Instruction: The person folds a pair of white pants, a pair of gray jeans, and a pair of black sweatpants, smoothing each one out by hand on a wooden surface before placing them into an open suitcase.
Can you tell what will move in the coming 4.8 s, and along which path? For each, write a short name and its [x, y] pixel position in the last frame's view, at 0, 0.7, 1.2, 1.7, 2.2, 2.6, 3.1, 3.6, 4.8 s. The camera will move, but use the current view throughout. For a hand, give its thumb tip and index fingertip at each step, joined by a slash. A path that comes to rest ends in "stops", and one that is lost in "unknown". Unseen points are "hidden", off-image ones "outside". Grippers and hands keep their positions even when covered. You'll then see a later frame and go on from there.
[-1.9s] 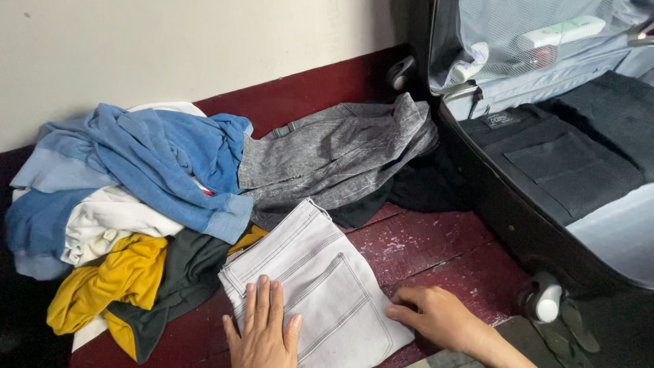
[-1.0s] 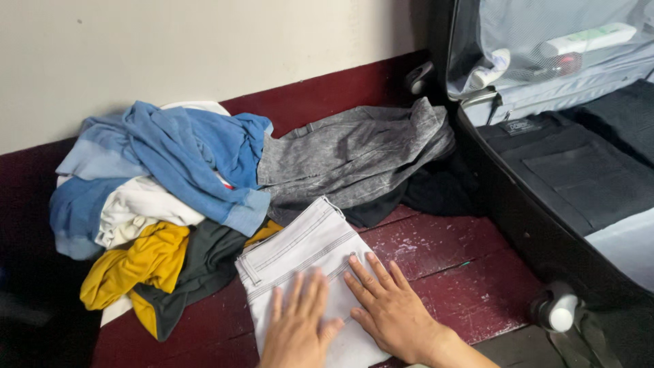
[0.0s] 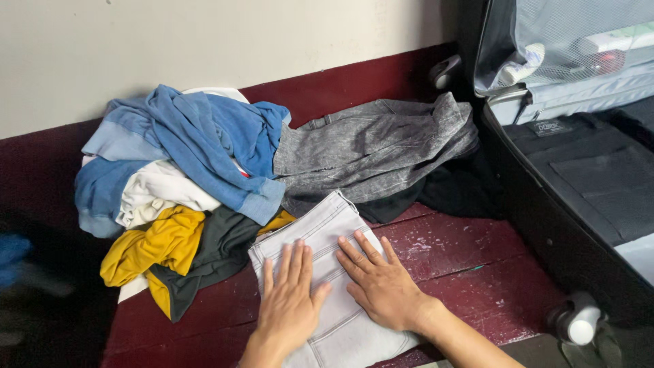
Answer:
white pants: [329, 283] [336, 282] [337, 286] [335, 290] [335, 297] [326, 302] [372, 295] outside outside
left hand: [328, 291]/[307, 252] [326, 264]/[296, 231] [345, 285]/[326, 252] [356, 323]/[329, 278] [275, 311]/[242, 289] [266, 304]/[265, 292] [284, 281]/[291, 266] [476, 159]/[466, 160] [622, 150]/[607, 154]
right hand: [351, 290]/[340, 251] [353, 267]/[345, 249] [347, 256]/[330, 233] [347, 249]/[332, 229] [382, 222]/[395, 234] [357, 272]/[372, 249] [403, 268]/[414, 242] outside/[633, 130] outside

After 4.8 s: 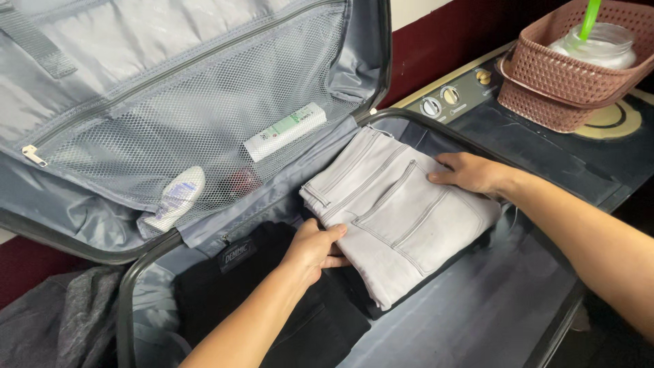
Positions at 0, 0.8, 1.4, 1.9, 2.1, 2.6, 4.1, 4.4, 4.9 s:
white pants: [396, 210] [397, 201] [204, 312] stops
gray jeans: [56, 322] [56, 322] [56, 322] [8, 354] outside outside outside outside outside
left hand: [344, 225]/[342, 225] [366, 196]/[354, 176] [264, 246]/[250, 205] [97, 264]/[91, 254] outside outside outside outside outside
right hand: [429, 179]/[439, 160] [412, 194]/[404, 164] [372, 200]/[358, 167] [192, 324]/[175, 298] [204, 325]/[217, 292] [169, 317]/[179, 297] outside outside outside

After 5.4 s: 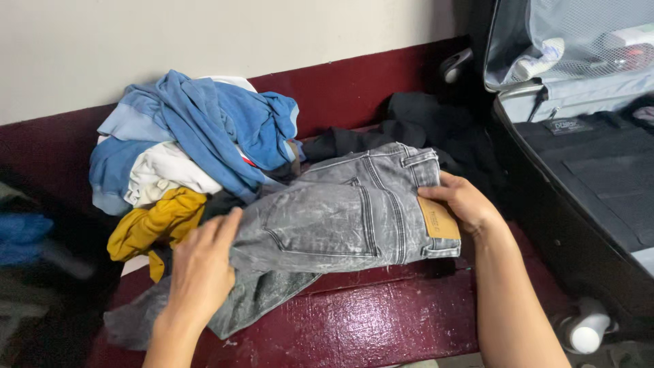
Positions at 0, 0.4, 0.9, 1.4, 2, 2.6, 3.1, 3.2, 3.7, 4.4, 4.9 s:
gray jeans: [301, 230] [309, 261] [305, 243] [295, 264] [294, 263] [285, 282] [289, 280] [294, 286] [301, 285] [303, 257] [304, 262]
left hand: [222, 258]/[232, 203] [236, 289]/[232, 240] [226, 257]/[210, 225] [230, 320]/[224, 268] [141, 301]/[133, 287] [114, 256]/[89, 246] [94, 266]/[76, 263] [117, 274]/[87, 267] [137, 233]/[129, 226] [213, 301]/[203, 266] [160, 323]/[147, 322]
right hand: [422, 190]/[415, 180] [416, 179]/[412, 172] [409, 164]/[403, 158] [417, 206]/[408, 217] [444, 240]/[453, 228] [414, 303]/[399, 270] [499, 330]/[473, 301] [485, 340]/[467, 300] [414, 218]/[428, 209] [418, 279]/[414, 236] [442, 253]/[452, 216]

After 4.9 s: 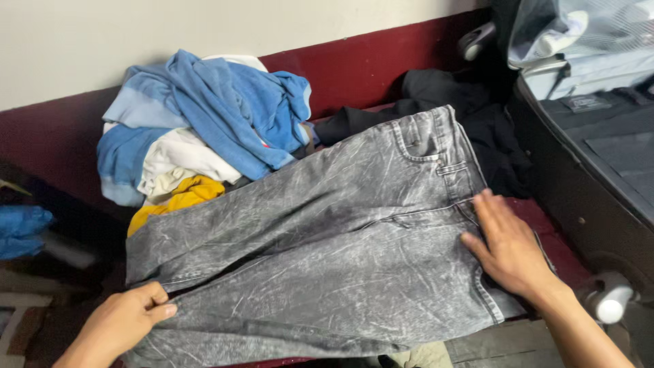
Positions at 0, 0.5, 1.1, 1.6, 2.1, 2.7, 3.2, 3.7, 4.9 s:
gray jeans: [327, 245] [352, 242] [403, 236] [391, 221] [381, 220] [347, 230] [336, 247] [315, 263] [320, 260]
left hand: [178, 308]/[165, 307] [347, 196]/[348, 180] [427, 100]/[435, 99] [416, 117]/[417, 105] [449, 87]/[436, 73] [495, 234]/[484, 222] [348, 267]/[353, 237] [278, 330]/[296, 301] [266, 358]/[262, 344]
right hand: [467, 236]/[479, 198] [510, 259]/[525, 242] [534, 319]/[536, 309] [554, 272]/[563, 270] [397, 269]/[386, 231] [463, 307]/[456, 295] [483, 285]/[462, 246] [509, 280]/[484, 249] [513, 280]/[482, 248]

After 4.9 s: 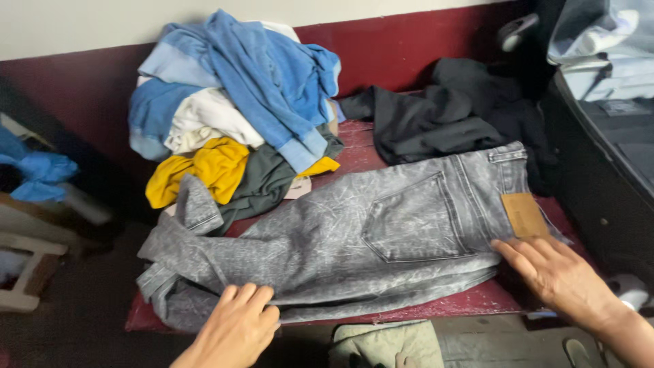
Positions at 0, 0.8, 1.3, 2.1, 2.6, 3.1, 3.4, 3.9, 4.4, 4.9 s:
gray jeans: [332, 240] [335, 247] [346, 257] [361, 254] [369, 251] [362, 253] [356, 257] [363, 250] [351, 245] [354, 244]
left hand: [274, 329]/[270, 316] [179, 331]/[175, 320] [197, 325]/[201, 320] [246, 224]/[207, 222] [149, 219]/[90, 189] [191, 266]/[186, 253] [131, 251]/[122, 250] [168, 273]/[197, 256] [91, 283]/[91, 256] [115, 299]/[102, 292]
right hand: [523, 274]/[495, 240] [514, 275]/[492, 244] [550, 274]/[520, 249] [428, 211]/[438, 177] [430, 215]/[438, 180] [431, 211]/[440, 174] [436, 216]/[445, 180] [437, 213]/[446, 177] [439, 208]/[449, 172] [442, 206]/[451, 173]

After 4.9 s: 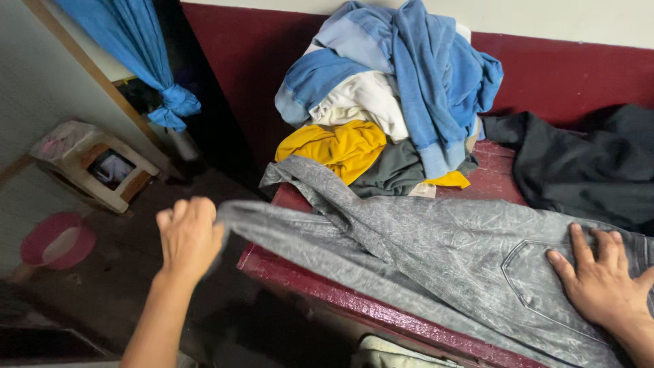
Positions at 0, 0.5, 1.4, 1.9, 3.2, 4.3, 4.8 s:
gray jeans: [445, 261] [439, 266] [441, 272] [429, 266] [440, 265] [442, 270] [439, 266]
left hand: [219, 223]/[214, 213] [200, 257]/[205, 250] [278, 189]/[281, 163] [204, 224]/[204, 211] [367, 269]/[371, 240] [411, 312]/[409, 275] [410, 311]/[408, 270]
right hand: [552, 259]/[576, 228] [551, 261]/[576, 230] [583, 233]/[595, 227] [549, 249]/[565, 216] [523, 305]/[510, 273] [475, 196]/[483, 197] [465, 224]/[468, 191]

